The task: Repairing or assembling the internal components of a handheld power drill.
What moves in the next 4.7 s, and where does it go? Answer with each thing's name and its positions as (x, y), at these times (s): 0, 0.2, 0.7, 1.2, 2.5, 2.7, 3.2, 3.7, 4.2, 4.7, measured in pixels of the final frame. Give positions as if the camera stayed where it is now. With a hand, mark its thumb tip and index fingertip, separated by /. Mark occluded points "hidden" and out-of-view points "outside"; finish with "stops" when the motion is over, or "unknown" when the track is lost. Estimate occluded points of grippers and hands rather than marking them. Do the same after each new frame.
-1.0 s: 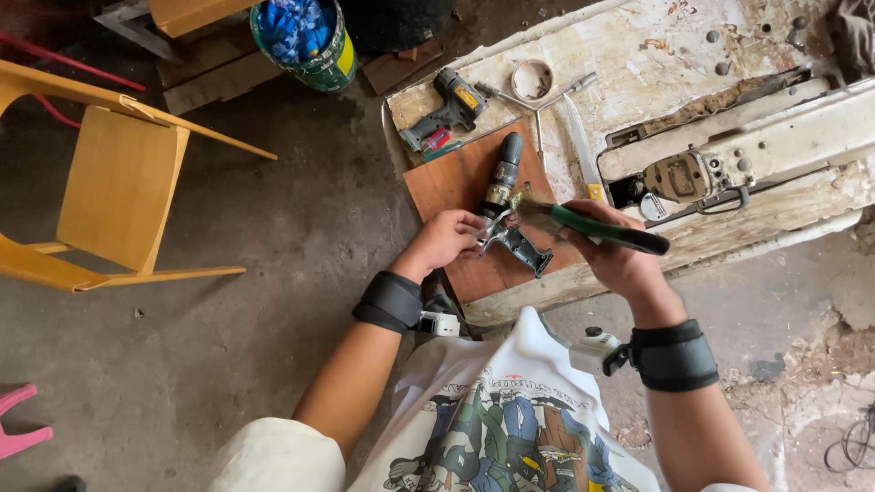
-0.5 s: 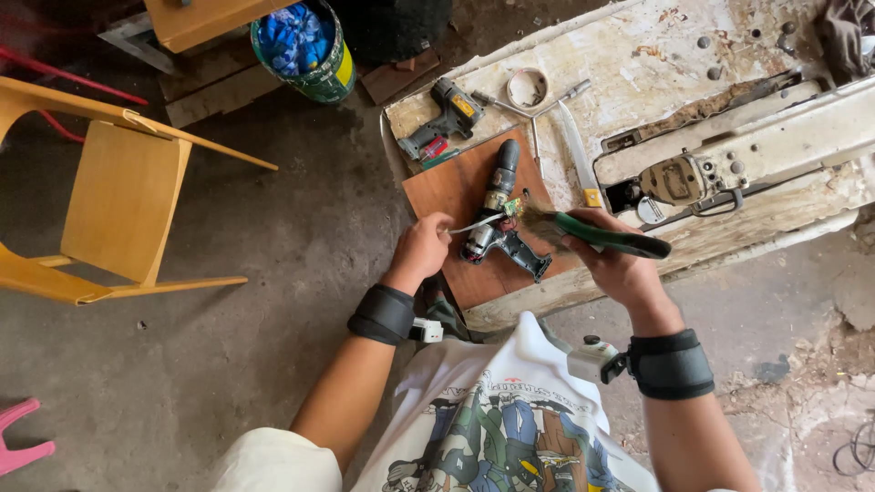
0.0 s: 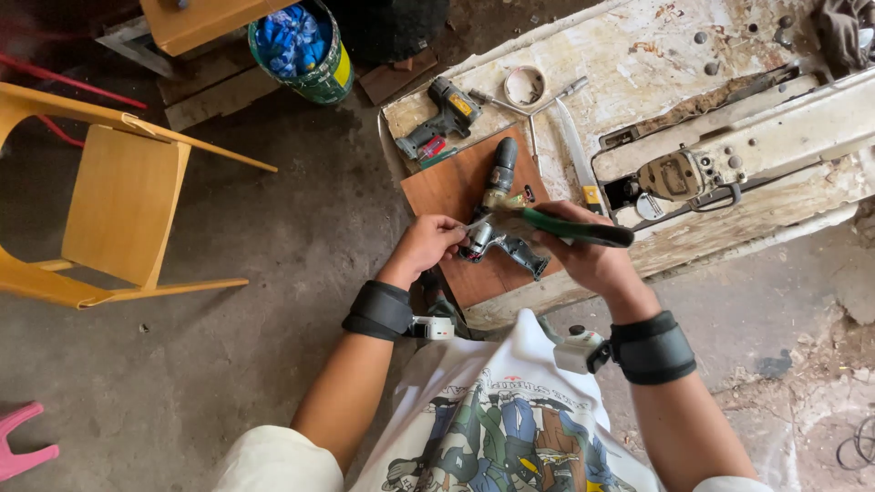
green-handled brush: (558, 225) (535, 237) (551, 232) (547, 229) (505, 236) (542, 230) (601, 233) (536, 232) (617, 232) (630, 244)
left hand: (463, 230)/(466, 234) (473, 233)/(475, 236) (478, 234)/(484, 231) (478, 228)/(484, 225) (458, 246)/(457, 246) (460, 248)/(457, 249) (477, 247)/(482, 236) (476, 253)/(475, 247) (482, 240)/(471, 237) (515, 256)/(520, 257)
right hand: (535, 235)/(538, 210) (512, 243)/(511, 216) (526, 239)/(523, 213) (525, 239)/(523, 212) (499, 245)/(496, 222) (527, 241)/(526, 219) (567, 236)/(575, 216) (522, 244)/(524, 221) (581, 234)/(593, 214) (593, 243)/(603, 225)

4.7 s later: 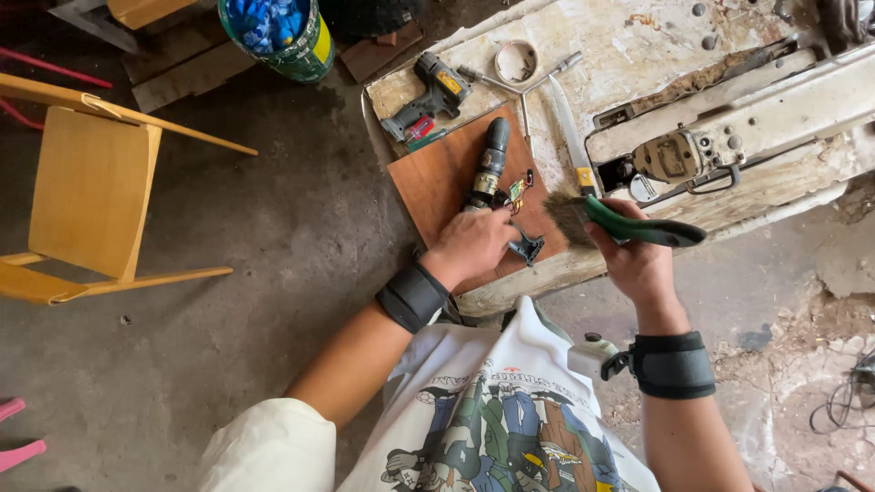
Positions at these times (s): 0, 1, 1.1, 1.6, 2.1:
green-handled brush: (625, 225) (639, 236) (641, 237) (565, 228) (541, 233)
small drill circuit board with switch and wires: (518, 190) (506, 176) (508, 177) (494, 212) (493, 206)
left hand: (507, 240)/(512, 240) (500, 194)/(492, 192) (496, 201)/(488, 203) (490, 253)/(499, 240) (499, 242)/(494, 245)
right hand: (587, 226)/(597, 206) (603, 235)/(615, 214) (604, 235)/(614, 216) (550, 237)/(557, 213) (532, 245)/(536, 222)

